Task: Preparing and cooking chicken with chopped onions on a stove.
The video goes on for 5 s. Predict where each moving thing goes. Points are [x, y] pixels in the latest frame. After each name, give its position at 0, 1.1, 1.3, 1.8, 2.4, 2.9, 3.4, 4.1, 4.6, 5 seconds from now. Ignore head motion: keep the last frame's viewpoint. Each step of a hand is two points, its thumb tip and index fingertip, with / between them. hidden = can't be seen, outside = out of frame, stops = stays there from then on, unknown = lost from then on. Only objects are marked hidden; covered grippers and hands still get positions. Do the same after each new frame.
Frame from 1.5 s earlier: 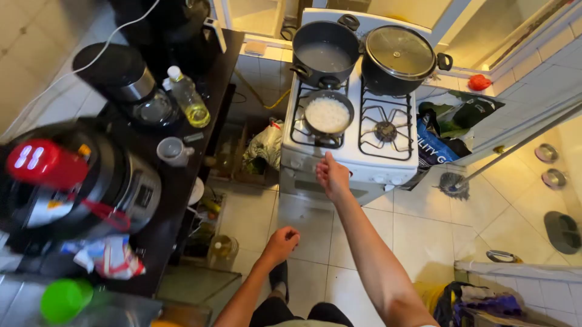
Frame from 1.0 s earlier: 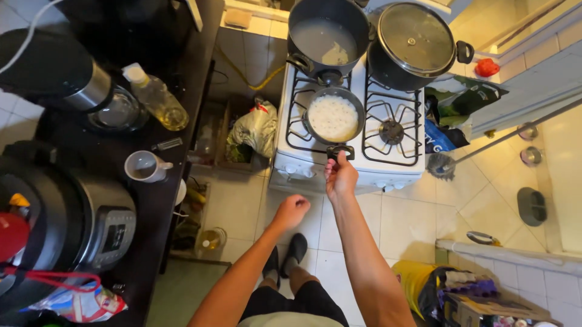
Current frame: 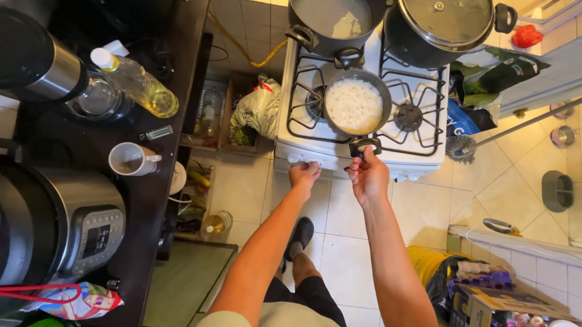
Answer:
small black pot of rice: [356, 104] [359, 104] [358, 104] [361, 106] [343, 105] [338, 109] [331, 103] [300, 96] stops
white stove knob: [311, 164] [313, 163] [313, 162] [314, 163] hidden hidden hidden [292, 168] stops
left hand: [317, 164]/[318, 165] [320, 163]/[319, 164] [321, 163]/[319, 164] [322, 164]/[320, 165] [309, 165]/[309, 173] [287, 133]/[294, 144] [288, 113]/[288, 115] [267, 155]/[264, 148] [312, 291]/[313, 292] outside
right hand: [372, 146]/[364, 154] [373, 146]/[365, 154] [373, 146]/[365, 155] [374, 148]/[365, 156] [326, 141]/[321, 148] [300, 140]/[294, 145] [326, 159]/[320, 161] [358, 171]/[350, 173] [384, 239]/[380, 240] [372, 312]/[370, 313]

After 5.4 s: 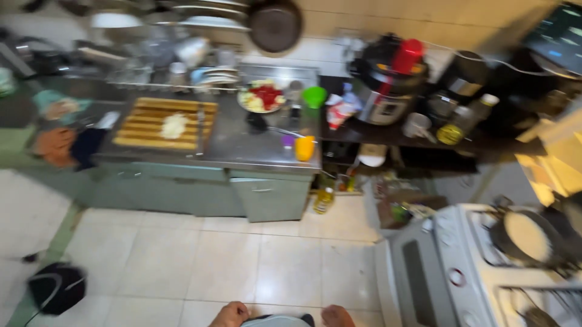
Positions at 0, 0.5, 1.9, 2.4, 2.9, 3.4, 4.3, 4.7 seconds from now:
small glass lid with black knob: [294, 116] [294, 116] [297, 104] [310, 97] [386, 151] [476, 191] [514, 214] [512, 213]
left hand: [251, 312]/[245, 311] [218, 295]/[215, 296] [292, 127]/[289, 118] [289, 109]/[285, 105] [370, 146]/[372, 147] [452, 164]/[459, 163] [485, 189]/[480, 186] [487, 186]/[482, 186]
right hand: [322, 311]/[324, 314] [281, 291]/[281, 292] [293, 93]/[298, 88] [308, 88]/[313, 81] [385, 153]/[393, 144] [487, 192]/[499, 186] [534, 207]/[544, 203] [532, 205]/[543, 200]

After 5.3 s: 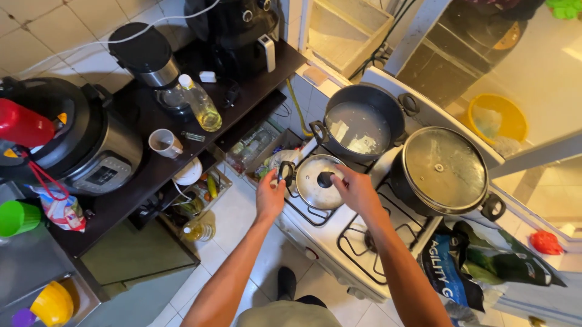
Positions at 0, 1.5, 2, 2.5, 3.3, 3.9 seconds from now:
left hand: [284, 181]/[276, 170] [263, 228]/[260, 218] unknown
right hand: [330, 180]/[338, 165] [327, 236]/[328, 230] outside outside outside outside

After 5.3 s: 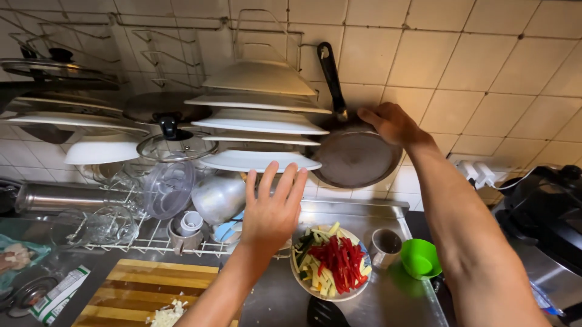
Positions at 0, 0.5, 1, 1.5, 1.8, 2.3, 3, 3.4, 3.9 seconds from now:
frying pan with black handle: [356, 153] [371, 156] [375, 149] [385, 178] [378, 196] [369, 279] hidden hidden hidden
left hand: [296, 200]/[302, 171] [304, 196]/[309, 170] [312, 203]/[315, 175] [314, 204]/[317, 177] [336, 215]/[320, 175] outside unknown
right hand: [359, 111]/[368, 124] [367, 109]/[380, 122] [367, 105]/[383, 118] [390, 122]/[401, 142] [392, 145]/[399, 164] [478, 258]/[480, 262] unknown

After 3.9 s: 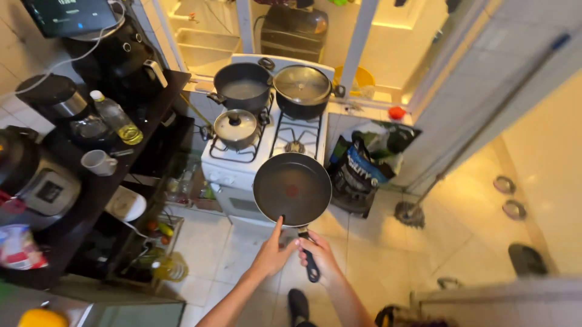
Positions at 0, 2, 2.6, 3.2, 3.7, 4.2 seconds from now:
frying pan with black handle: [292, 190] [285, 133] stops
small translucent lighter: hidden [130, 156] [130, 156] [139, 158] [212, 197] [300, 215]
right hand: [301, 240]/[300, 238] [257, 285]/[262, 291] [149, 177]/[150, 177] [142, 163]/[146, 160] [206, 207]/[211, 193] [294, 219]/[301, 209]

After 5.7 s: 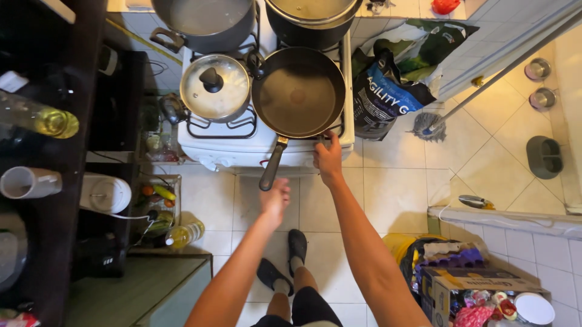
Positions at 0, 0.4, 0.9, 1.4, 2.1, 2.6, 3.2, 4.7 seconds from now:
frying pan with black handle: [298, 93] [298, 93] [298, 93] [298, 93] [298, 93] [298, 93] [330, 62] [325, 88]
small translucent lighter: [324, 139] [321, 134] [325, 138] [324, 139] [336, 157] [340, 143] hidden hidden
white stove knob: hidden [306, 164] [308, 167] [308, 167] [302, 149] hidden hidden [326, 167]
left hand: [283, 180]/[287, 181] [308, 163]/[312, 166] [306, 169]/[312, 170] [304, 165]/[310, 169] [297, 160]/[300, 156] [287, 153]/[304, 155] [335, 146]/[338, 153] [318, 180]/[317, 168]
right hand: [316, 145]/[322, 131] [318, 141]/[319, 128] [316, 139]/[324, 133] [318, 146]/[327, 134] [326, 159]/[333, 149] [330, 142]/[331, 134] [351, 147]/[341, 143] [323, 167]/[327, 171]

